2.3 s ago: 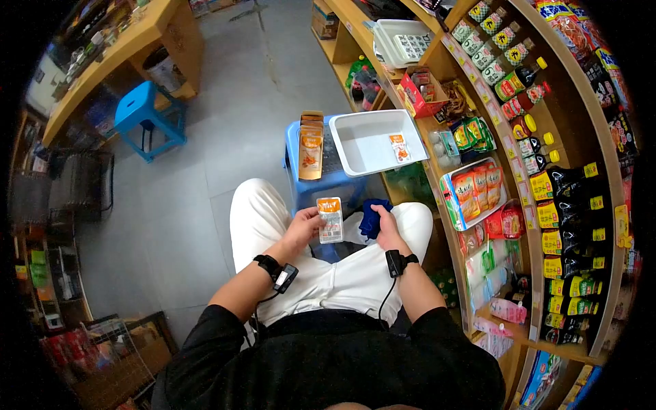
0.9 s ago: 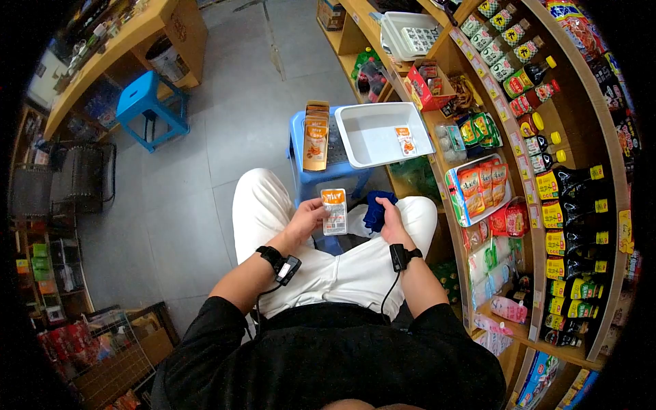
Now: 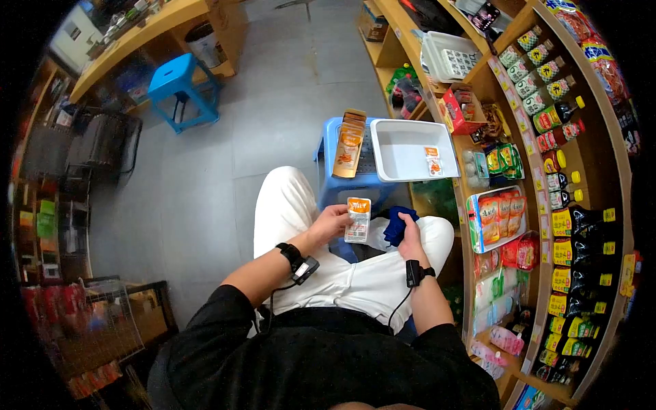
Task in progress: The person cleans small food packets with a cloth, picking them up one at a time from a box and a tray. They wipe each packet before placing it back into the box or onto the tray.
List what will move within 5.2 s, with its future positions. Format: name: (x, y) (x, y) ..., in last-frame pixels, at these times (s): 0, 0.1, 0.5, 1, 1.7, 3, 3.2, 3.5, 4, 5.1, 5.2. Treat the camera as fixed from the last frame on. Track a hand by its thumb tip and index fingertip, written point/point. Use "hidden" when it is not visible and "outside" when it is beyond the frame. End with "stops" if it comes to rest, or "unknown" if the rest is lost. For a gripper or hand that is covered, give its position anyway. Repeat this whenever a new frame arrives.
dark blue cloth: (398, 224) (397, 225) (396, 224) (405, 210) (366, 203) (420, 216) (425, 216) (428, 219) (430, 225) (410, 217) (411, 219)
orange and white snack packet: (358, 219) (358, 219) (357, 220) (355, 208) (361, 225) (408, 151) (419, 150) (426, 157) (436, 162) stops
left hand: (353, 217)/(360, 209) (352, 218)/(361, 210) (353, 217)/(360, 211) (351, 207)/(356, 198) (357, 224)/(367, 212) (411, 134)/(410, 139) (416, 143)/(418, 137) (423, 150)/(424, 146) (434, 164)/(429, 162) (351, 147)/(353, 130) (352, 148)/(353, 132)
right hand: (400, 210)/(396, 210) (400, 210)/(395, 211) (398, 213)/(395, 214) (403, 205)/(408, 198) (374, 208)/(373, 190) (424, 209)/(421, 207) (428, 208)/(423, 208) (433, 210)/(426, 212) (435, 216)/(428, 218) (411, 206)/(411, 205) (412, 207)/(412, 206)

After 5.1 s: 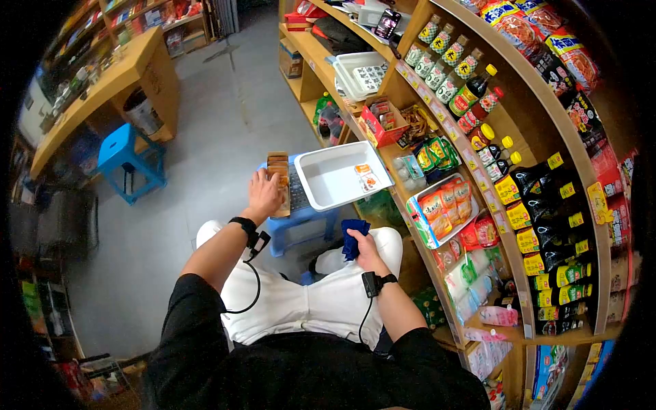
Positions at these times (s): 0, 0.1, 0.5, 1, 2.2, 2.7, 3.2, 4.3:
dark blue cloth: (353, 237) (354, 238) (356, 240) (344, 238) (311, 239) (309, 237) (300, 243) (305, 240)
orange and white snack packet: (280, 184) (280, 184) (280, 182) (280, 183) (311, 257) (309, 255) (310, 260) (307, 250)
left hand: (280, 187)/(277, 171) (281, 188)/(278, 173) (279, 189)/(276, 172) (264, 169)/(266, 168) (304, 242)/(311, 237) (300, 237)/(308, 233) (304, 242)/(308, 240) (297, 234)/(307, 228)
right hand: (349, 226)/(350, 225) (351, 227)/(351, 226) (354, 230)/(353, 228) (344, 226)/(342, 227) (317, 240)/(314, 225) (317, 244)/(311, 226) (306, 243)/(301, 230) (313, 242)/(307, 228)

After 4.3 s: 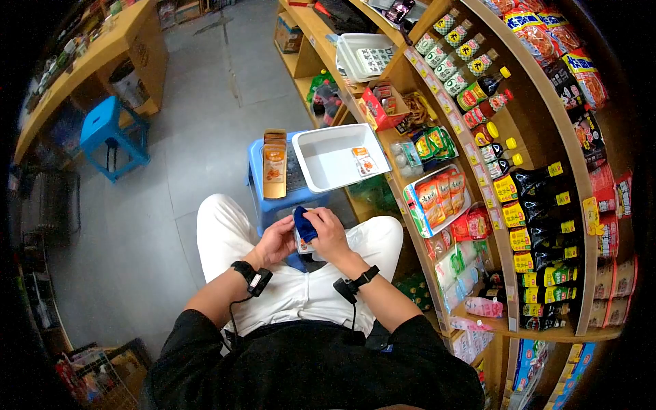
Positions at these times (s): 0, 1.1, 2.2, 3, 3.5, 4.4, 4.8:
dark blue cloth: (304, 224) (317, 227) (319, 229) (325, 228) (320, 224) (322, 214) (313, 223)
left hand: (294, 217)/(305, 211) (291, 215)/(300, 207) (299, 222)/(308, 219) (295, 211)/(297, 203) (300, 210)/(308, 207) (307, 224)/(315, 215) (291, 212)/(312, 213)
right hand: (312, 227)/(307, 212) (325, 230)/(318, 215) (325, 231)/(321, 218) (320, 220)/(320, 209) (313, 218)/(319, 207) (329, 219)/(328, 202) (319, 223)/(318, 210)

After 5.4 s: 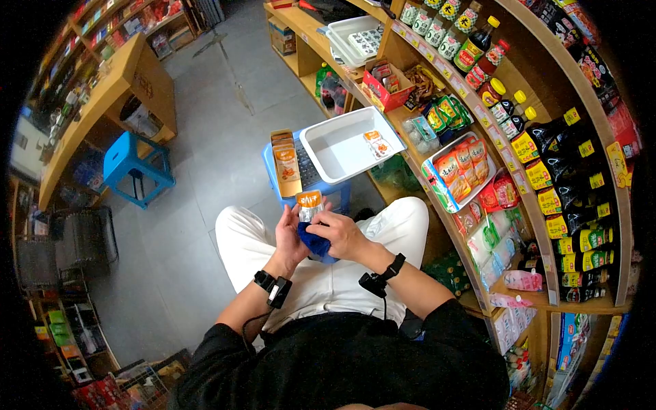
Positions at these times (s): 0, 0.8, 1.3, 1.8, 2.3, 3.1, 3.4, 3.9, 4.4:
dark blue cloth: (314, 240) (319, 232) (315, 234) (323, 220) (342, 205) (370, 213) (377, 209) (378, 200) (376, 199)
orange and white snack packet: (311, 212) (309, 210) (310, 205) (318, 228) (317, 228) (342, 167) (349, 148) (371, 143) (381, 142)
left hand: (286, 201)/(314, 192) (288, 197)/(314, 189) (287, 194)/(312, 183) (308, 207)/(324, 205) (311, 205)/(328, 207) (335, 151)/(334, 141) (341, 139)/(335, 130) (364, 137)/(357, 129) (377, 126)/(371, 129)
right hand: (320, 235)/(312, 227) (323, 227)/(317, 218) (319, 230)/(312, 221) (329, 217)/(324, 205) (343, 207)/(345, 189) (366, 201)/(367, 199) (376, 197)/(376, 194) (378, 190)/(375, 187) (377, 188)/(374, 186)

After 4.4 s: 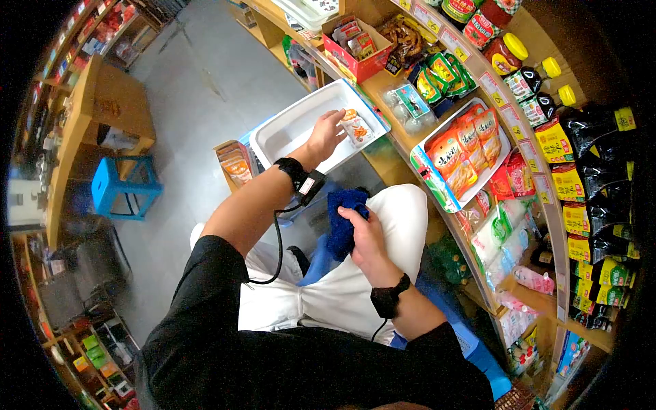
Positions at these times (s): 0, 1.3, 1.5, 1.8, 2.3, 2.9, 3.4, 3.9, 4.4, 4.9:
dark blue cloth: (343, 218) (314, 229) (324, 228) (328, 228) (326, 225) (326, 224) (320, 222) (320, 225) (313, 230) (314, 229)
orange and white snack packet: (237, 169) (237, 169) (237, 169) (237, 169) (237, 169) (237, 169) (237, 169) (247, 194) (266, 220) (291, 228)
left hand: (344, 109)/(341, 110) (244, 195)/(246, 190) (245, 194)/(243, 186) (231, 190)/(228, 186) (236, 189)/(227, 176) (237, 175)/(226, 160) (243, 186)/(228, 165) (243, 198)/(236, 186) (242, 207)/(244, 203) (273, 231)/(279, 216)
right hand: (342, 206)/(342, 199) (305, 215)/(303, 215) (316, 212)/(315, 212) (321, 212)/(320, 212) (318, 209)/(317, 209) (317, 208)/(317, 208) (312, 209)/(311, 210) (311, 209)/(310, 208) (303, 216)/(304, 212) (295, 233)/(295, 217)

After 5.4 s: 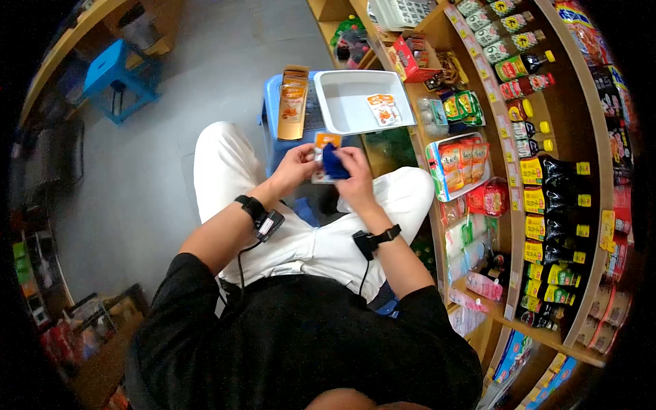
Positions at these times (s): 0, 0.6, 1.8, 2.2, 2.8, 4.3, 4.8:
dark blue cloth: (333, 162) (338, 154) (346, 154) (348, 154) (324, 173) (326, 164) (352, 175)
orange and white snack packet: (325, 158) (329, 172) (330, 172) (329, 168) (331, 161) (320, 154) (324, 154)
left hand: (320, 159)/(325, 147) (328, 176)/(338, 161) (328, 179)/(337, 167) (324, 173)/(334, 160) (311, 169)/(330, 156) (316, 154)/(324, 147) (318, 155)/(323, 144)
right hand: (336, 169)/(336, 150) (341, 159)/(344, 141) (353, 161)/(353, 144) (354, 161)/(353, 142) (333, 180)/(325, 164) (335, 173)/(331, 150) (350, 157)/(347, 156)

